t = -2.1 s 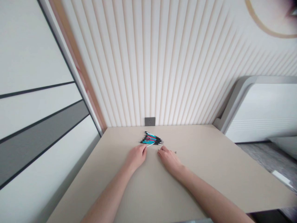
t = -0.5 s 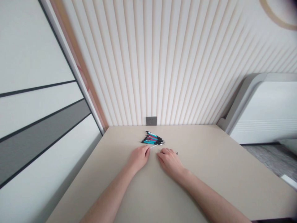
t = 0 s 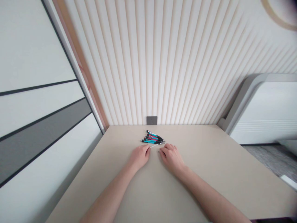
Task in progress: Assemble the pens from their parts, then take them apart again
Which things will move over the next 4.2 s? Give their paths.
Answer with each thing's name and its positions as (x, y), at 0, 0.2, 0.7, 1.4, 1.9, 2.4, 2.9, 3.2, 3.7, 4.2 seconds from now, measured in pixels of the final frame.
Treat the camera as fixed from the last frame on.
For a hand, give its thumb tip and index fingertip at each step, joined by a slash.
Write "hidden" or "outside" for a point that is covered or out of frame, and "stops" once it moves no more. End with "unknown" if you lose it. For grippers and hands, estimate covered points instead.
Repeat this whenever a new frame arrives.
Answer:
red pen barrel: hidden hidden hidden (152, 152) (140, 140) (151, 144) (159, 143) (159, 143) (164, 146) (185, 144)
white ink refill: (154, 146) (154, 146) (154, 146) (164, 141) (157, 159) (152, 162) stops
left hand: (150, 149)/(150, 152) (150, 149)/(150, 152) (150, 149)/(150, 152) (155, 150)/(157, 149) (143, 137)/(141, 135) (150, 142)/(148, 142) (157, 149)/(158, 147) (155, 147)/(156, 147) (150, 145)/(150, 145) (153, 153)/(154, 156)
right hand: (161, 151)/(160, 152) (161, 152)/(160, 154) (157, 153)/(158, 156) (168, 140)/(164, 142) (156, 154)/(155, 156) (154, 150)/(153, 145) (163, 143)/(162, 142) (165, 142)/(164, 140) (167, 142)/(166, 135) (185, 140)/(183, 137)

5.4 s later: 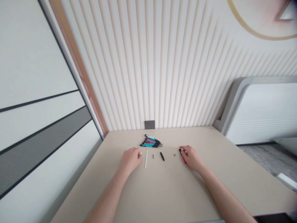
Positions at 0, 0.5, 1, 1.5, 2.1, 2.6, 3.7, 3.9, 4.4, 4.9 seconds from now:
red pen barrel: (183, 157) (179, 153) stops
silver pen tip: hidden hidden hidden hidden hidden (165, 150) (163, 149) (164, 150) (165, 148) (180, 143)
left hand: (140, 155)/(139, 156) (143, 155)/(145, 154) (142, 156)/(142, 155) (140, 148)/(145, 145) (140, 148)/(143, 147) (144, 149)/(147, 148) (141, 148)/(143, 153) (142, 148)/(143, 153) (142, 148)/(142, 154) (140, 147)/(141, 152)
right hand: (183, 151)/(179, 148) (182, 152)/(179, 150) (182, 151)/(179, 149) (182, 152)/(179, 148) (181, 152)/(179, 147) (170, 148)/(167, 147) (165, 150)/(163, 149) (165, 149)/(163, 150) (166, 149)/(165, 148) (181, 146)/(178, 145)

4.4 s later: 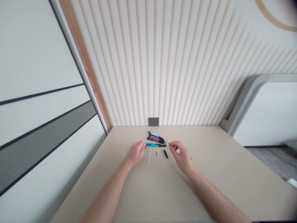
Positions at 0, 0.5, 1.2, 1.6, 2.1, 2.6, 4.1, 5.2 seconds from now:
turquoise pen barrel: (151, 146) (149, 145) (150, 145) (150, 145) (156, 151) (155, 151) (146, 148) (137, 140)
black pen grip: (162, 146) (161, 144) (161, 145) (162, 146) (164, 153) (165, 154) (169, 155) (170, 161)
silver pen tip: (169, 146) (184, 141) (182, 148) (180, 152) stops
left hand: (145, 144)/(145, 150) (144, 143)/(144, 148) (144, 144)/(145, 149) (145, 144)/(145, 149) (148, 147)/(148, 152) (148, 148)/(148, 153) (139, 144)/(136, 152) (132, 141)/(133, 143)
right hand: (170, 146)/(169, 145) (185, 144)/(182, 143) (184, 151)/(176, 144) (183, 146)/(178, 143) (167, 152)/(166, 159) (164, 156)/(163, 154) (168, 156)/(164, 155) (168, 161)/(165, 162)

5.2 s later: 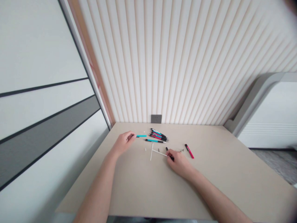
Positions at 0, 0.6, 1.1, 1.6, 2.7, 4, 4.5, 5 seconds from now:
turquoise pen barrel: (140, 136) (133, 137) (137, 136) hidden (135, 138) stops
white ink refill: (160, 153) (159, 156) (158, 157) (158, 157) (158, 156) (155, 151) (144, 145) (146, 148)
black pen grip: (172, 158) (171, 159) (171, 160) (170, 160) (170, 159) (170, 158) (170, 158) (173, 152)
right hand: (170, 157)/(167, 159) (170, 159)/(167, 160) (170, 159)/(166, 160) (169, 159)/(166, 160) (169, 159)/(166, 160) (167, 156)/(161, 155) (169, 158)/(164, 155) (170, 154)/(168, 153)

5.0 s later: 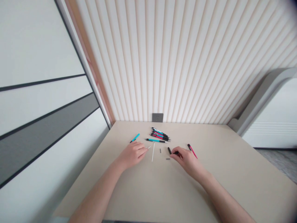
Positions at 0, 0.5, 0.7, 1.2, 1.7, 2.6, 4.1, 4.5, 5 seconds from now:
turquoise pen with black grip: (157, 141) (157, 141) (157, 141) (157, 141) (157, 141) (157, 141) (154, 140) (161, 147) (162, 144)
black pen grip: (176, 153) (172, 158) (177, 149) (174, 156) (173, 153) (163, 155) hidden hidden (173, 152)
silver pen tip: (167, 142) (167, 142) (167, 142) (167, 142) (167, 142) (167, 142) hidden hidden (172, 145)
left hand: (145, 152)/(148, 153) (151, 159)/(151, 157) (152, 163)/(153, 158) (154, 165)/(155, 159) (154, 161)/(153, 160) (142, 141)/(147, 139) (146, 141)/(149, 140) (153, 147)/(155, 146) (152, 146)/(154, 144)
right hand: (172, 155)/(171, 154) (170, 158)/(169, 161) (176, 148)/(175, 148) (173, 150)/(172, 146) (175, 155)/(170, 151) (168, 156)/(168, 159) (164, 142)/(163, 139) (172, 147)/(172, 153) (175, 144)/(174, 152)

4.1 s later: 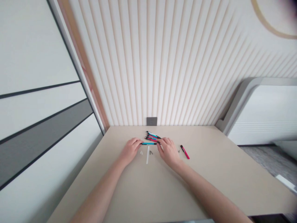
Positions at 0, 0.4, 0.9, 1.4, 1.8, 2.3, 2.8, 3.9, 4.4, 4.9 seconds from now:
turquoise pen with black grip: (149, 144) (156, 149) (157, 147) (157, 149) (156, 150) (155, 149) (153, 136) (151, 149) (152, 150) (156, 154)
silver pen tip: hidden hidden (167, 147) (168, 150) (167, 150) (167, 148) (166, 137) (181, 149) hidden hidden
left hand: (141, 145)/(144, 144) (148, 151)/(150, 149) (147, 149)/(149, 147) (147, 151)/(149, 150) (146, 151)/(148, 149) (147, 153)/(146, 151) (144, 138)/(147, 136) (143, 152)/(146, 150) (144, 152)/(147, 151) (147, 155)/(150, 154)
right hand: (159, 145)/(157, 143) (166, 149)/(166, 155) (169, 146)/(168, 154) (167, 151)/(165, 150) (167, 151)/(166, 155) (169, 148)/(166, 147) (166, 133)/(165, 144) (182, 149)/(180, 150) (182, 155)/(182, 156) (167, 151)/(164, 154)

